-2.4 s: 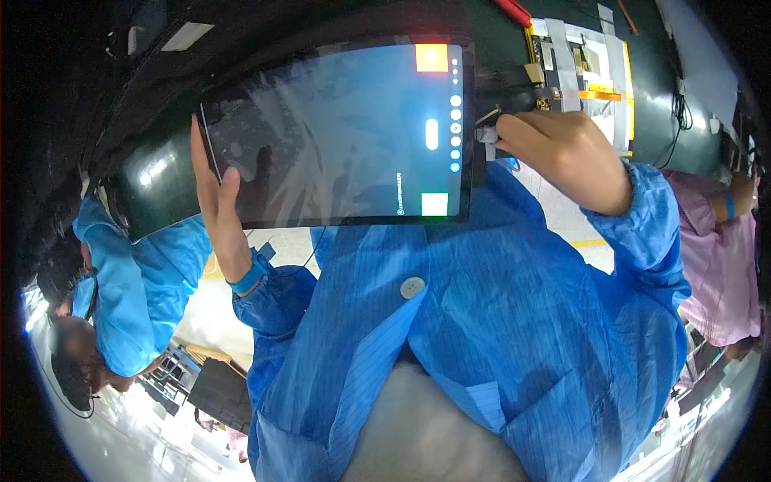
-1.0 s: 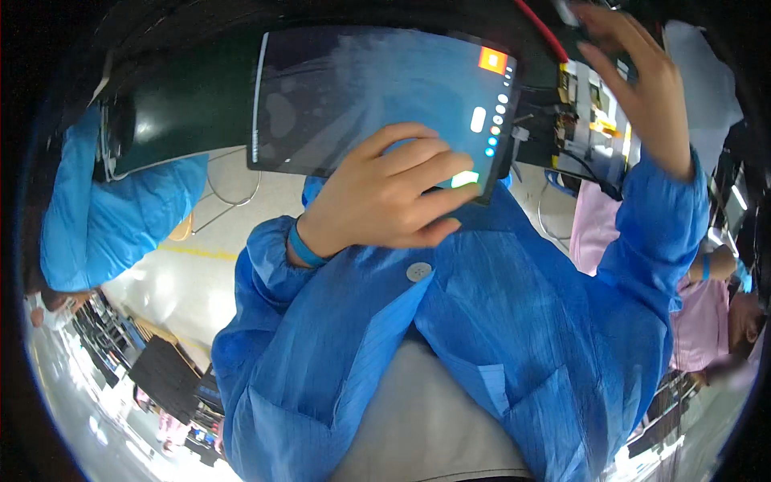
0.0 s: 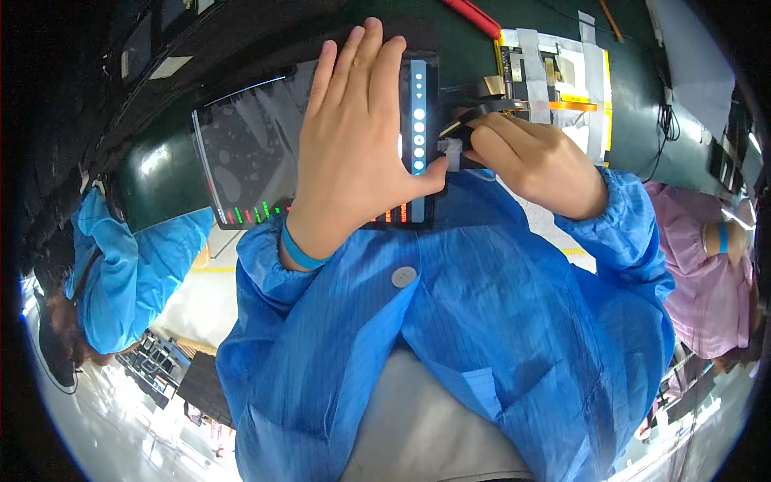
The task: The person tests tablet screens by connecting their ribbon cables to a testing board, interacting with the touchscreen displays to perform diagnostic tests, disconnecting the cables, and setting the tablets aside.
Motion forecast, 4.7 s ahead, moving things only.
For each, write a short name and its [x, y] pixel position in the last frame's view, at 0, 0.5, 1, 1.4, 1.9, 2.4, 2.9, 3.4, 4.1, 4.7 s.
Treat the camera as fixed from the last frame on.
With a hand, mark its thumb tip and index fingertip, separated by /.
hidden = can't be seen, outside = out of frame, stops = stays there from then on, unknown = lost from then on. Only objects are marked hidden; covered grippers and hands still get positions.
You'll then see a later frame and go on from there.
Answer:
tablet screen assembly with ribbon cables: [301, 147] [308, 124] [308, 124] [308, 124] [308, 124] [308, 124] [308, 124] [296, 130] [232, 201] [312, 137]
black cable with silver USB adapter: [470, 123] hidden hidden hidden [635, 143] stops
left hand: [434, 150]/[405, 42] [431, 172]/[407, 55] [441, 204]/[444, 178] [458, 155]/[477, 92] [532, 98]/[536, 93] [535, 99]/[534, 93] [461, 70]/[500, 24] [359, 239]/[334, 149] [152, 279]/[135, 218] [329, 87]/[344, 4]
right hand: [491, 158]/[485, 140] [578, 147]/[575, 140] [556, 77]/[515, 82] [526, 56]/[504, 66] [558, 127]/[542, 107] [552, 130]/[538, 109] [558, 134]/[542, 110] [467, 176]/[434, 140] [455, 183]/[472, 237] [391, 161]/[354, 119]

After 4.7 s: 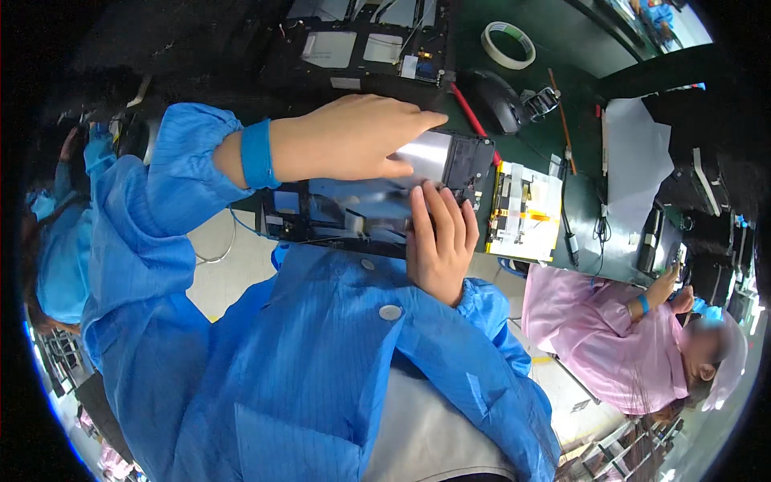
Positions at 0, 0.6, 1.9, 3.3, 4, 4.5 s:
tablet screen assembly with ribbon cables: [373, 193] [363, 181] [367, 197] stops
red pen: [472, 118] [479, 127] [483, 257] [496, 303] [481, 289] [503, 305]
left hand: [406, 166]/[434, 118] [368, 261]/[413, 215] [307, 244]/[294, 151] [282, 198]/[268, 137] [284, 193]/[273, 140] [282, 191]/[269, 139]
right hand: [417, 229]/[415, 192] [496, 141]/[482, 115] [474, 281]/[486, 247] [499, 252]/[485, 242] [452, 237]/[458, 252] [508, 262]/[493, 243]

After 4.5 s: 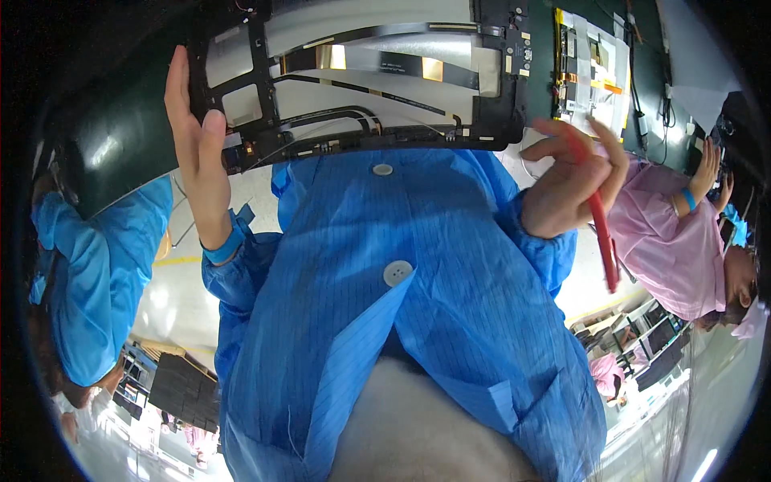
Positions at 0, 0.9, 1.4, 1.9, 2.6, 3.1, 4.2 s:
red pen: [596, 211] [725, 240] hidden hidden outside outside outside
right hand: [606, 153]/[573, 118] [728, 181]/[722, 151] unknown

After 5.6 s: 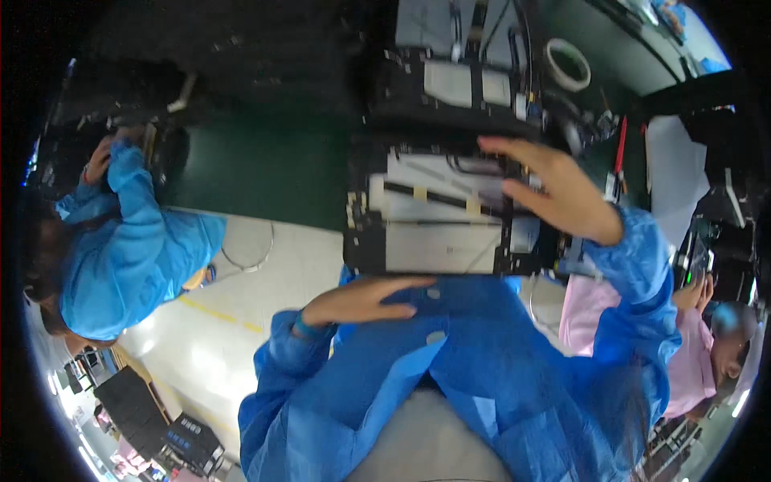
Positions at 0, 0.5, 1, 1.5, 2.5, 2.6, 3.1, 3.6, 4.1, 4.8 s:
tablet screen assembly with ribbon cables: [446, 207] [449, 210] [445, 220] [412, 216] [321, 264] [428, 240] [449, 221] [472, 217] [483, 216] [483, 216]
clear protective film: hidden hidden hidden hidden hidden hidden [447, 221] [470, 217] [483, 216] [483, 216]
left hand: [418, 312]/[432, 286] [418, 238]/[440, 198] [388, 226]/[412, 197] [347, 231]/[343, 171] [355, 469]/[400, 445] [488, 435]/[534, 381] [482, 295]/[524, 268] [509, 287]/[538, 270] [551, 223]/[555, 203] [555, 220]/[551, 221]
right hand: [515, 185]/[491, 143] [484, 164]/[465, 135] [441, 255]/[440, 219] [404, 222]/[401, 187] [425, 281]/[457, 208] [444, 258]/[466, 180] [542, 273]/[548, 233] [593, 229]/[596, 214] [586, 245]/[595, 231] [586, 246]/[589, 232]

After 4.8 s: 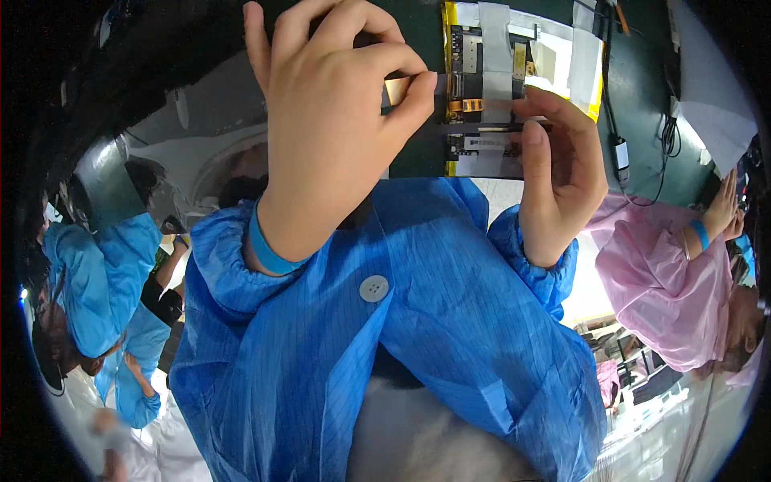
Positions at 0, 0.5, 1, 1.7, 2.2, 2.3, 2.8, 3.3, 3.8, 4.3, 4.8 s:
tablet screen assembly with ribbon cables: [241, 145] [241, 145] [241, 145] [241, 145] [241, 145] [241, 145] [241, 145] [241, 145] [241, 145] [267, 134] [251, 134]
clear protective film: [241, 145] [241, 145] [241, 145] [241, 145] [241, 145] [241, 145] [241, 145] [241, 145] [241, 145] [267, 134] [251, 134]
left hand: [423, 80]/[408, 85] [427, 81]/[408, 87] [498, 102]/[498, 58] [461, 132]/[459, 123] [434, 126]/[431, 113] [438, 125]/[435, 112] [429, 120]/[425, 108] [445, 108]/[451, 97] [247, 146]/[210, 58] [115, 134]/[120, 102] [112, 168]/[113, 127]
right hand: [528, 125]/[535, 94] [504, 128]/[502, 95] [532, 140]/[525, 90] [508, 129]/[517, 101] [495, 136]/[493, 113] [498, 134]/[493, 114] [490, 141]/[481, 114] [492, 154]/[488, 116] [558, 90]/[545, 51] [582, 79]/[557, 34] [584, 72]/[560, 37]

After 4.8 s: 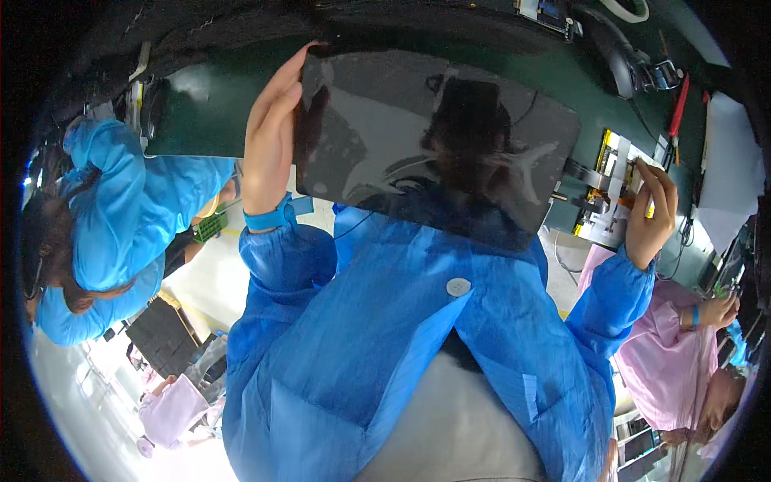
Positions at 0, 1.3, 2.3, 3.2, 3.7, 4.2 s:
tablet screen assembly with ribbon cables: [434, 145] [449, 163] [432, 142] [440, 148] [441, 143] [444, 131]
clear protective film: [434, 145] [449, 163] [432, 142] [440, 170] [409, 208] [384, 240]
left hand: [298, 83]/[315, 50] [380, 173]/[384, 143] [330, 181]/[301, 120] [289, 126]/[304, 132] [275, 95]/[314, 63] [289, 110]/[291, 64]
right hand: [649, 185]/[644, 163] [596, 244]/[591, 225] [585, 213]/[581, 205] [578, 181]/[589, 152] [520, 210]/[532, 212] [449, 308]/[451, 293]

